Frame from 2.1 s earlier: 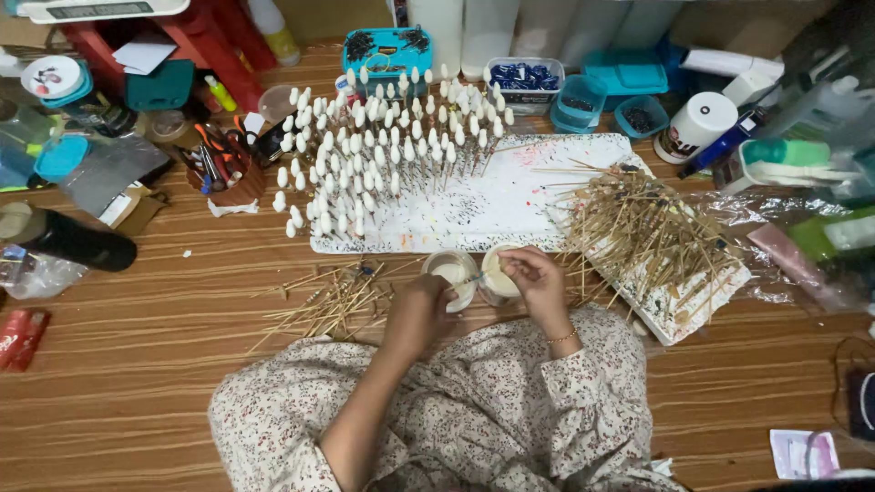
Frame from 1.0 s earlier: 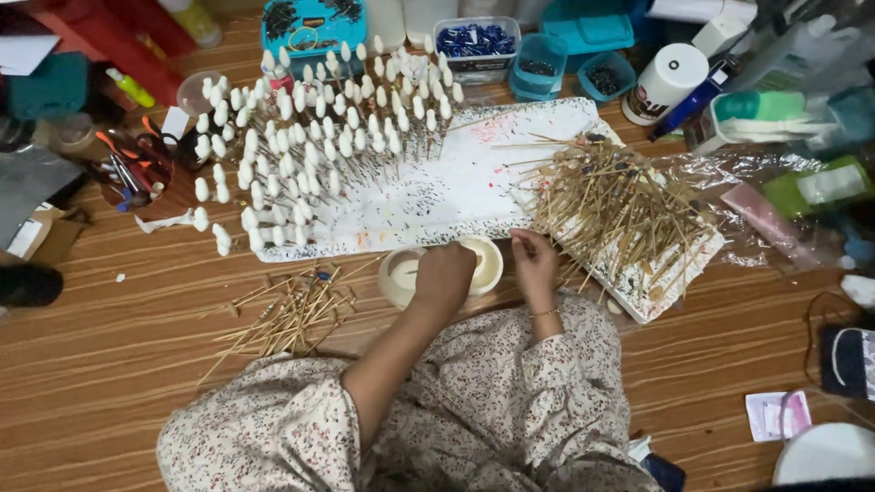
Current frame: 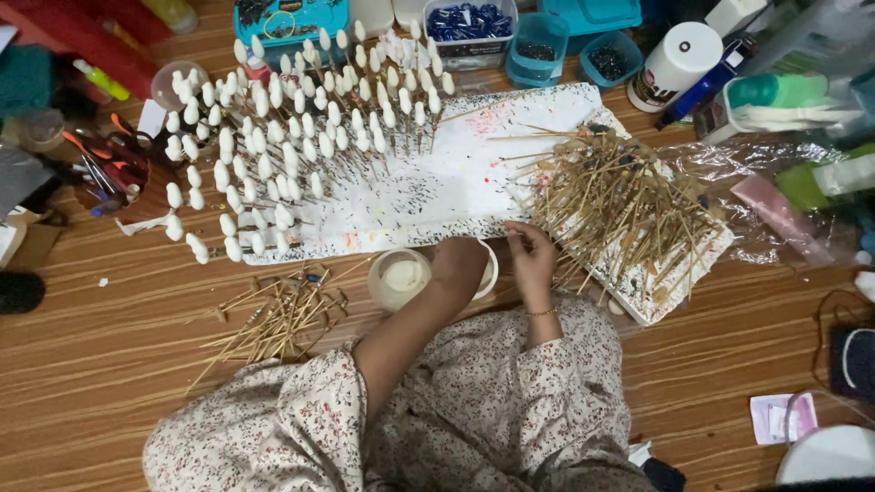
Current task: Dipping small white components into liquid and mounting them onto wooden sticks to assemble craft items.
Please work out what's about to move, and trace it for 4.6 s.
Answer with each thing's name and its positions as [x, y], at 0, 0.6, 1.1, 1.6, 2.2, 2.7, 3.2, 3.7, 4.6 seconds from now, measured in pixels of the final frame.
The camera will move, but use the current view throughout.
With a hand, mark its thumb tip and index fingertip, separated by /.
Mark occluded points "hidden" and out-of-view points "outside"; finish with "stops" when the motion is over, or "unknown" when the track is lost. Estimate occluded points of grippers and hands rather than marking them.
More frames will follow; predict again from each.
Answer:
left hand: [456, 260]/[463, 267] [454, 261]/[462, 266] [419, 313]/[414, 291] [420, 307]/[417, 306] [420, 305]/[417, 312] [423, 298]/[418, 304] [413, 311]/[411, 309] [424, 308]/[421, 299] [420, 305]/[416, 294]

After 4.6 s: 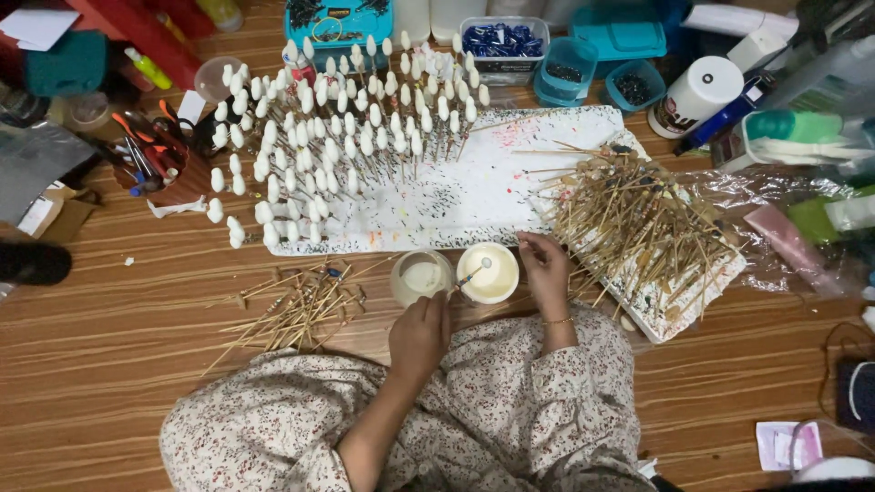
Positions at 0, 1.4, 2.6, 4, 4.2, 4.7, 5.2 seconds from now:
wooden stick with dark band and white-coated tip: [469, 277] [472, 288] hidden hidden [412, 287] [412, 298] [410, 295]
left hand: [444, 303]/[442, 293] [432, 311]/[436, 305] [424, 283]/[431, 285] [408, 283]/[417, 286] [388, 317]/[391, 314] [399, 325]/[393, 316] [396, 321]/[391, 315]

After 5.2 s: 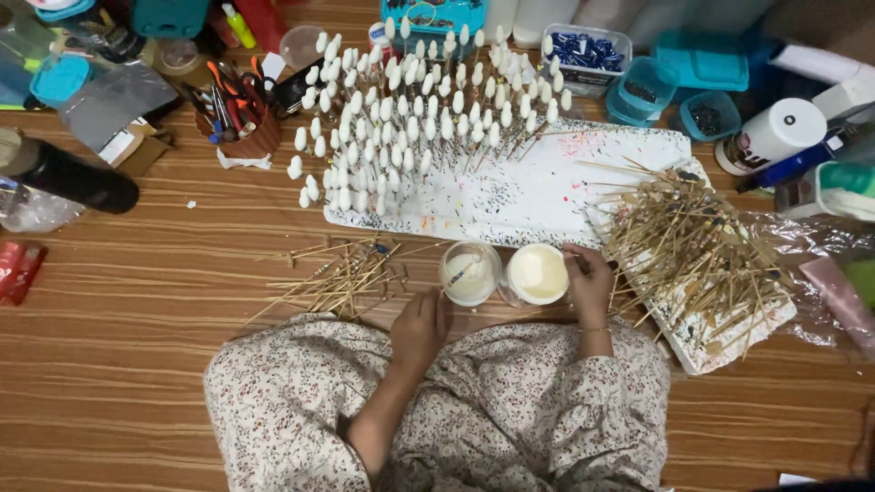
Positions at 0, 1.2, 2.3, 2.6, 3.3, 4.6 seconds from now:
wooden stick with dark band and white-coated tip: [459, 275] [437, 181] [436, 177] [434, 172] [432, 173] [449, 169]
left hand: [442, 298]/[438, 291] [433, 198]/[436, 184] [435, 196]/[436, 182] [434, 194]/[433, 182] [433, 196]/[432, 182] [382, 283]/[383, 280]
right hand: [567, 256]/[566, 245] [569, 255]/[568, 245] [538, 249]/[537, 233] [534, 250]/[534, 236] [535, 252]/[535, 235] [555, 260]/[557, 247]

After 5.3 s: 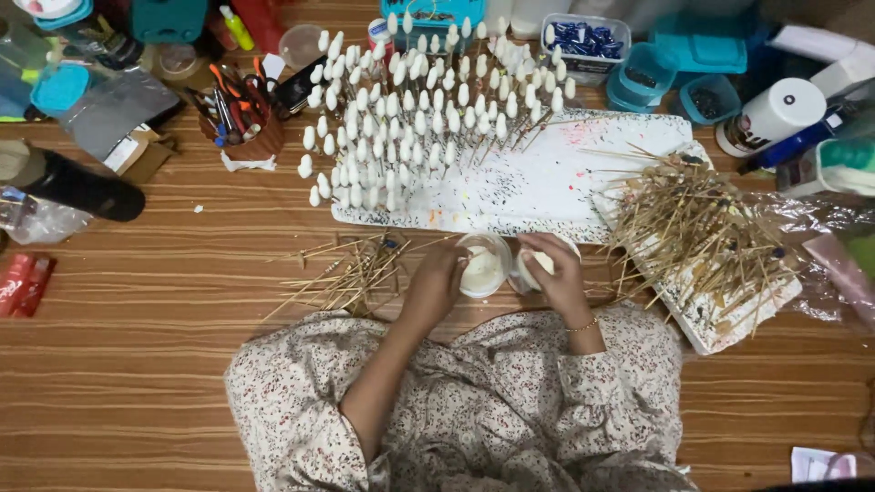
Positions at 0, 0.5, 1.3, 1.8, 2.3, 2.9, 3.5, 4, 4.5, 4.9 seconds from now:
wooden stick with small oval tip: [465, 254] [498, 257] [540, 256] hidden hidden [540, 260] [534, 266] [545, 263] stops
left hand: [463, 263]/[464, 255] [475, 268]/[476, 257] [513, 268]/[512, 270] [537, 258]/[541, 264] [534, 260]/[536, 266] [520, 273]/[519, 274] [504, 290]/[511, 276] [511, 287]/[518, 271] stops
right hand: [522, 254]/[518, 237] [523, 261]/[522, 245] [577, 255]/[576, 241] [570, 258]/[569, 242] [570, 254]/[567, 241] [571, 254]/[566, 243] stops

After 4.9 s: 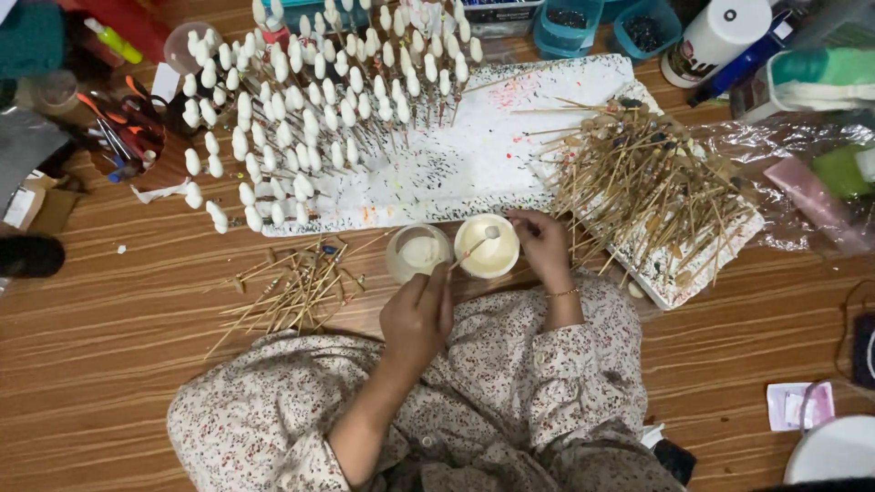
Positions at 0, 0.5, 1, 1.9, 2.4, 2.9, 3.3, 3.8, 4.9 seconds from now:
wooden stick with small oval tip: [473, 249] [471, 254] [472, 255] [470, 256] [447, 279] hidden hidden hidden hidden
left hand: [443, 278]/[444, 264] [444, 282]/[443, 269] [443, 281]/[446, 268] [438, 279]/[439, 270] [406, 277]/[413, 276] [430, 242]/[432, 240] [433, 249]/[440, 253] [433, 253]/[438, 255] [425, 245]/[429, 252]

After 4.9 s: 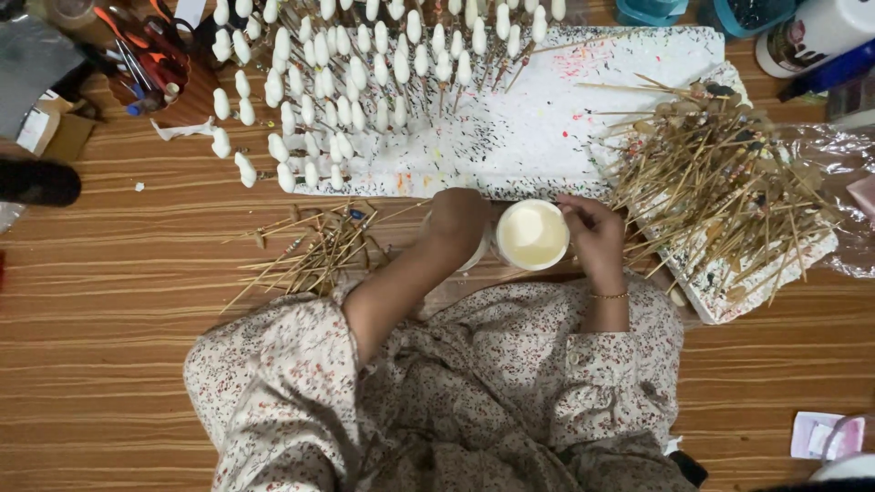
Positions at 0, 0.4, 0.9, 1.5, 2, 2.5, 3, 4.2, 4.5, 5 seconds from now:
wooden stick with small oval tip: hidden [441, 247] [446, 255] [446, 249] [452, 266] [450, 289] [447, 288] [445, 168] [425, 143] [421, 135]
left hand: [462, 216]/[466, 224] [424, 273]/[423, 257] [430, 276]/[428, 269] [428, 270]/[428, 268] [438, 275]/[441, 268] [448, 287]/[448, 281] [445, 285]/[446, 281] [423, 174]/[429, 166] [419, 152]/[423, 142] [417, 143]/[418, 129]

